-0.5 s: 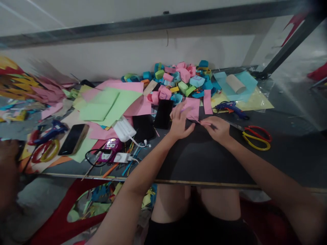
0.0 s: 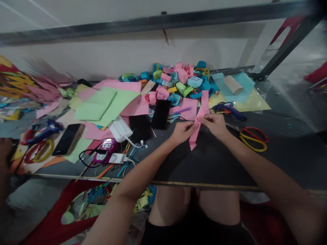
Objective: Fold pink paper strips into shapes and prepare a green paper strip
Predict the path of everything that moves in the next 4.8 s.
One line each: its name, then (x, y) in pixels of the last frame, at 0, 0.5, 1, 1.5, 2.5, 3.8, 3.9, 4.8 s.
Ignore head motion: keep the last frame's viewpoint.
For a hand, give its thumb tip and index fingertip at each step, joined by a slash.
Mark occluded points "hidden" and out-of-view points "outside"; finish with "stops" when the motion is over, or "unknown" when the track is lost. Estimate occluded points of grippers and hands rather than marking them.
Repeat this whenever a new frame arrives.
folded pink paper strip: (196, 129) (197, 134) (197, 136) (195, 139) (194, 135) (200, 138) (200, 136) (201, 132)
left hand: (199, 123)/(197, 130) (197, 120)/(195, 123) (199, 120)/(195, 123) (197, 119)/(195, 121) (200, 124)/(198, 123) (200, 126)/(200, 123) (200, 126)/(200, 123) (194, 125)/(196, 126)
right hand: (197, 118)/(201, 124) (197, 120)/(196, 119) (195, 123)/(196, 124) (194, 124)/(196, 127) (195, 127)/(199, 128) (199, 124)/(197, 121) (199, 123)/(198, 119) (199, 122)/(202, 121)

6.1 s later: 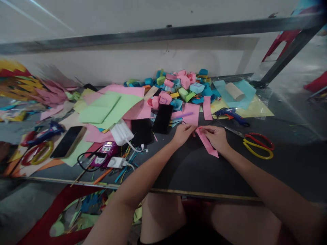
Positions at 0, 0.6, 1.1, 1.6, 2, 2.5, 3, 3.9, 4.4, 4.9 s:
folded pink paper strip: (206, 141) (206, 142) (204, 143) (204, 143) (204, 143) (205, 144) (204, 145) (202, 135) (201, 136) (197, 136)
left hand: (198, 126)/(199, 131) (199, 128)/(198, 129) (199, 128)/(198, 131) (196, 128)/(197, 132) (197, 128)/(197, 132) (201, 128)/(197, 135) (197, 127)/(197, 133) (192, 115)/(197, 120) (200, 124)/(199, 121) unknown
right hand: (200, 130)/(199, 128) (200, 128)/(199, 130) (198, 132)/(197, 134) (196, 135)/(196, 135) (195, 138)/(194, 136) (196, 139)/(197, 139) (194, 139)/(196, 139) (197, 129)/(193, 135) (197, 133)/(194, 133) (200, 128)/(200, 133)

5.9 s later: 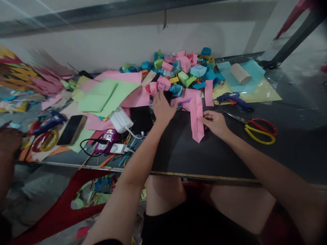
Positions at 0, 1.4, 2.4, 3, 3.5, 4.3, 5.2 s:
black smartphone: (165, 101) (165, 101) (165, 101) (165, 101) (165, 101) (165, 101) (164, 109)
left hand: (177, 102)/(168, 94) (172, 102)/(162, 100) (192, 119)/(200, 118) (189, 119)/(197, 117) (188, 115)/(187, 103) (184, 111)/(185, 102) (158, 101)/(159, 103)
right hand: (196, 118)/(200, 118) (195, 120)/(198, 118) (198, 116)/(202, 117) (204, 121)/(200, 119) stops

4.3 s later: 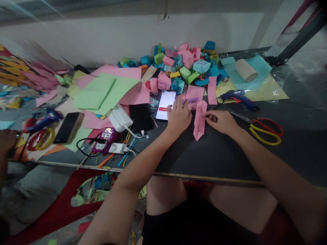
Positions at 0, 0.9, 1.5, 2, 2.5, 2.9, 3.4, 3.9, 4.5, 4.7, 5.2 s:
black smartphone: (166, 105) (167, 107) (171, 112) (171, 112) (171, 113) (171, 113) (171, 113) (169, 109) stops
left hand: (186, 109)/(187, 99) (159, 98)/(160, 101) (169, 103)/(166, 108) unknown

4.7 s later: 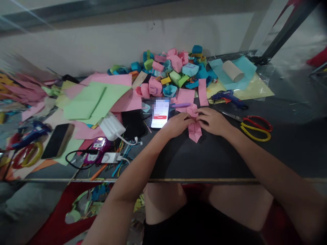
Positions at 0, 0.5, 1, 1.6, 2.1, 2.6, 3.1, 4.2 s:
left hand: (188, 123)/(194, 123) (185, 126)/(194, 129) (188, 127)/(193, 130) (187, 124)/(189, 127) (187, 121)/(191, 121) (188, 122)/(191, 122) (190, 126)/(191, 126) (190, 123)/(189, 126)
right hand: (199, 120)/(193, 122) (198, 123)/(192, 124) (198, 126)/(189, 120) (200, 127)/(192, 126) (201, 124)/(193, 121) (205, 123)/(201, 124) (201, 126)/(199, 130) (200, 124)/(200, 127)

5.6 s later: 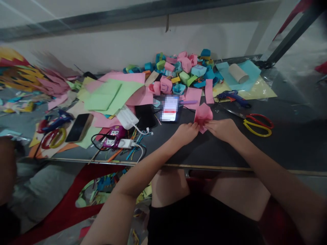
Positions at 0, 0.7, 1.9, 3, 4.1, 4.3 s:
folded pink paper strip: (203, 116) (203, 124) (203, 118) (203, 112) (207, 108) (204, 107)
left hand: (194, 129)/(197, 126) (194, 131)/(197, 127) (198, 127)/(193, 128) (199, 121)/(194, 126) (197, 121)/(203, 114) (199, 119)/(204, 111)
right hand: (207, 126)/(204, 125) (207, 132)/(204, 124) (207, 130)/(208, 129) (206, 120)/(204, 115) (208, 119)/(206, 114) (208, 118)/(205, 117)

